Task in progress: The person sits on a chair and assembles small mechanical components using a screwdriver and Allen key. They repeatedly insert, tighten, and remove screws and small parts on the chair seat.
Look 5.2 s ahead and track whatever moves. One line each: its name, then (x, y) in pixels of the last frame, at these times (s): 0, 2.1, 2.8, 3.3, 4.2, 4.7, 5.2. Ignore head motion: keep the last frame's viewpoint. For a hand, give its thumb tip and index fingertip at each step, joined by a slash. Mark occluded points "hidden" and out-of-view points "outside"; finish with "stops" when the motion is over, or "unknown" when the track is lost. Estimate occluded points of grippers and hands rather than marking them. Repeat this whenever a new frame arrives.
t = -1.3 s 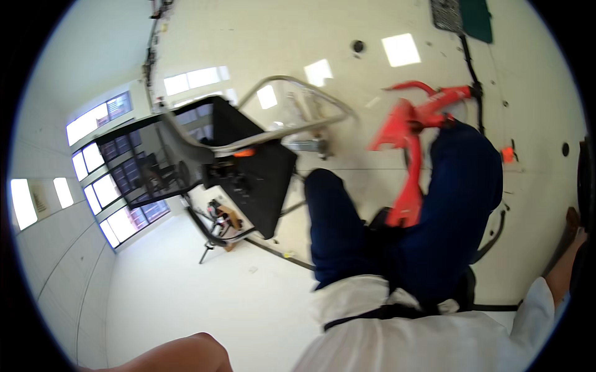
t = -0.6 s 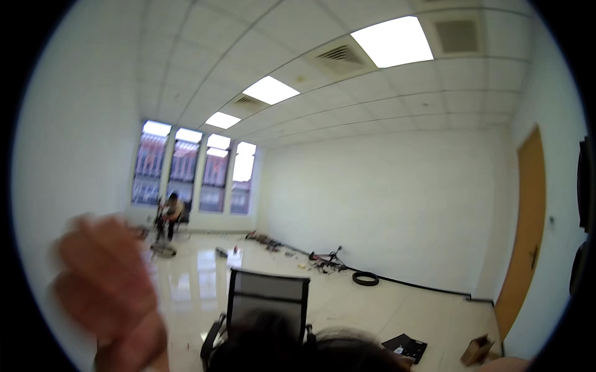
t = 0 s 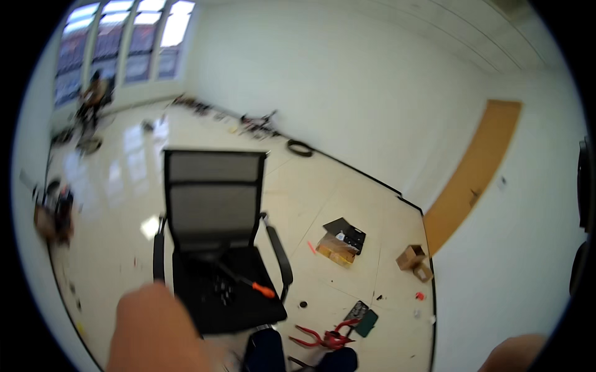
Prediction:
black Allen key: hidden (231, 285) (249, 288) (237, 289) stops
left hand: outside/(321, 357) (137, 324)/(144, 272) (229, 289)/(217, 288) (213, 280)/(213, 283) (219, 282)/(215, 278) (220, 281)/(214, 280) (220, 283)/(216, 283)
right hand: (506, 240)/(510, 221) (314, 253)/(302, 242) (251, 292)/(254, 291) (238, 287)/(237, 292) (232, 289)/(230, 287) (232, 287)/(231, 288) (235, 288)/(235, 289)

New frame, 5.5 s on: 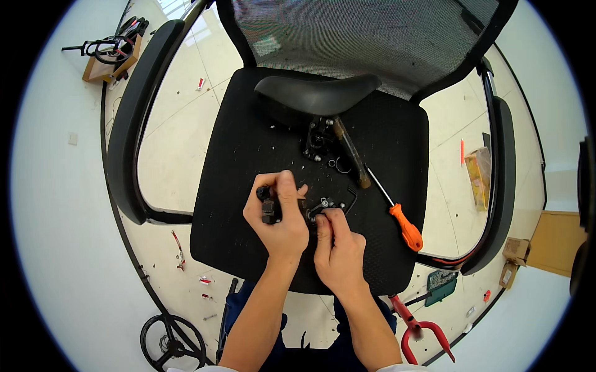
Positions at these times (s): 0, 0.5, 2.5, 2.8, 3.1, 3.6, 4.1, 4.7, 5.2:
black brake caliper body: (274, 203) (274, 194) (272, 189) (287, 198) (285, 196) (279, 195) (270, 193) (328, 238) (332, 219)
black Allen key: (315, 215) (310, 212) (334, 203) (313, 210) (313, 209) (313, 209) hidden hidden hidden
left hand: (285, 175)/(290, 187) (271, 167)/(285, 187) (240, 165)/(268, 181) (266, 157)/(283, 187) (264, 164)/(284, 183) (276, 165)/(291, 185) (284, 172)/(296, 190) (338, 221)/(343, 237) (338, 209)/(337, 226)
right hand: (319, 219)/(319, 217) (309, 217)/(313, 216) (338, 206)/(327, 223) (318, 219)/(313, 229) (314, 215)/(310, 226) (309, 215)/(312, 218) (303, 211)/(309, 217) (353, 255)/(349, 264) (348, 239)/(342, 246)

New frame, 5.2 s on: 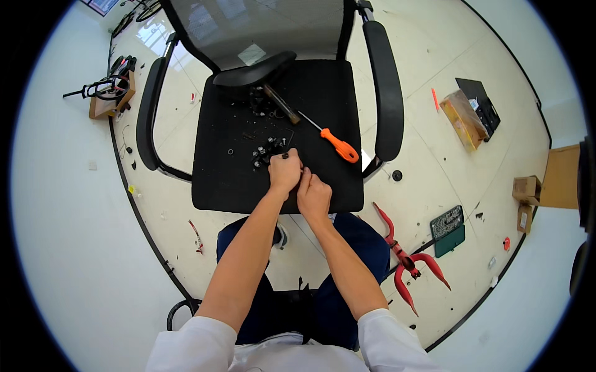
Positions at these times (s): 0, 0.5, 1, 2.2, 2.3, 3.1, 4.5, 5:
black brake caliper body: (286, 157) (290, 177) (284, 183) (187, 251) (186, 259) (184, 310) (222, 266) (163, 266)
black Allen key: hidden hidden hidden (226, 262) (223, 271) (211, 287) hidden hidden
left hand: (293, 151)/(298, 166) (292, 147)/(299, 168) (270, 152)/(291, 171) (145, 212)/(180, 235) (142, 219)/(177, 240) (179, 307)/(181, 295) (197, 235)/(224, 250) (139, 226)/(154, 257)
right hand: (304, 172)/(305, 182) (301, 175)/(302, 184) (286, 198)/(296, 190) (224, 261)/(235, 267) (226, 267)/(236, 282) (219, 286)/(224, 304) (160, 271)/(151, 252) (221, 325)/(201, 307)

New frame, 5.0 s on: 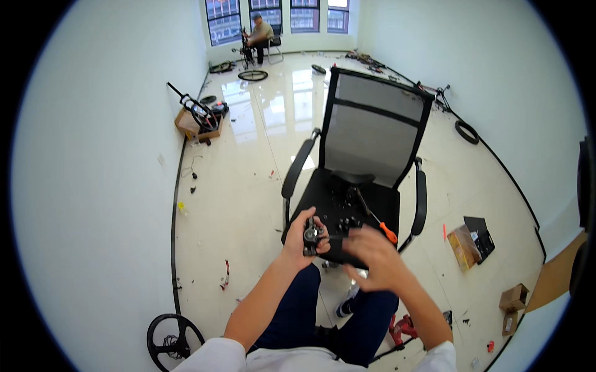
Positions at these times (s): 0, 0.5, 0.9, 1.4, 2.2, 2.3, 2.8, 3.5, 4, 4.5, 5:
black brake caliper body: (312, 235) (316, 234) (328, 237) (328, 237) (320, 228) (315, 227) (324, 230) (329, 235) (336, 225) (337, 219) (336, 215)
left hand: (312, 208)/(318, 225) (315, 205)/(321, 220) (326, 207)/(337, 216) (324, 206)/(335, 218) (314, 201)/(327, 214) (312, 200)/(318, 214) (319, 205)/(326, 218) (323, 214)/(330, 224) (331, 205)/(336, 217) (331, 204)/(337, 213) (332, 201)/(338, 209)
right hand: (349, 267)/(350, 249) (324, 273)/(324, 261) (333, 226)/(329, 219) (334, 217)/(332, 213) (330, 254)/(333, 250) (345, 249)/(350, 244) (354, 244)/(353, 244) (341, 227)/(333, 218) (354, 231)/(346, 227) (349, 230)/(347, 225) (347, 237)/(348, 232)

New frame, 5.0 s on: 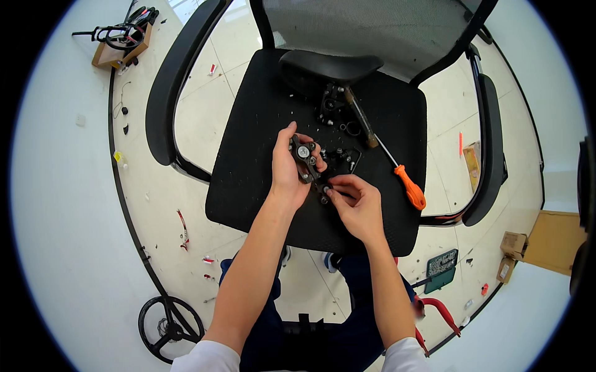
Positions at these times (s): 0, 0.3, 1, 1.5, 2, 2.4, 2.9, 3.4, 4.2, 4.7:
black brake caliper body: (304, 156) (305, 156) (316, 186) (308, 181) (286, 178) (294, 172) (302, 172) (311, 174) (315, 175) (320, 169)
small triangular black caliper plate: (323, 193) (327, 193) (328, 188) (329, 185) (336, 189) (331, 183) (334, 185) (340, 185) (330, 183) (330, 182)
left hand: (292, 124)/(307, 142) (294, 121)/(307, 139) (327, 195)/(314, 184) (321, 196)/(314, 184) (292, 150)/(307, 167) (293, 143)/(314, 159) (298, 149)/(323, 158) (310, 162)/(325, 158) (316, 159)/(336, 155) (328, 162)/(336, 152)
right hand: (330, 195)/(332, 182) (330, 203)/(326, 183) (340, 200)/(339, 190) (337, 202)/(337, 195) (353, 196)/(354, 187) (336, 193)/(336, 181) (343, 186)/(335, 185) (346, 183)/(340, 177) (337, 185)/(338, 170) (339, 178)/(336, 168)

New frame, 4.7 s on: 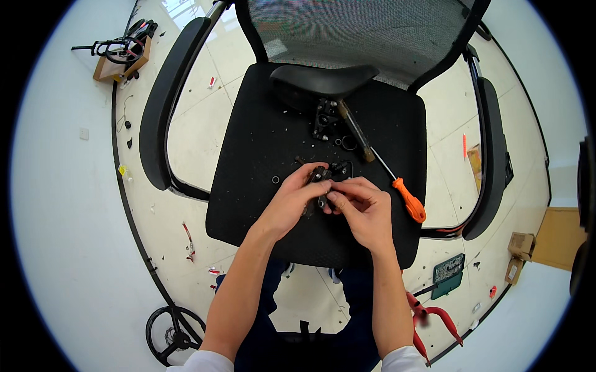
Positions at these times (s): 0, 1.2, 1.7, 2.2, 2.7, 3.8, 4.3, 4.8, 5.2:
black brake caliper body: (316, 185) (317, 194) (316, 193) (319, 190) (323, 190) (324, 190) (319, 190) (324, 193) (322, 197)
small triangular black caliper plate: (326, 198) (330, 190) (337, 190) (333, 194) (375, 173) (374, 177) (333, 196) (388, 184) (381, 188)
left hand: (323, 178)/(331, 167) (316, 165)/(342, 174) (318, 175)/(339, 168) (324, 178)/(337, 165) (318, 177)/(338, 164) (317, 172)/(342, 164) (319, 178)/(340, 162) (322, 181)/(344, 163) (320, 182)/(345, 167)
right hand: (334, 194)/(331, 184) (341, 198)/(342, 185) (347, 199)/(349, 184) (344, 201)/(346, 187) (380, 184)/(368, 177) (379, 187)/(365, 180) (343, 203)/(348, 188) (386, 193)/(386, 176) (386, 197)/(381, 179)

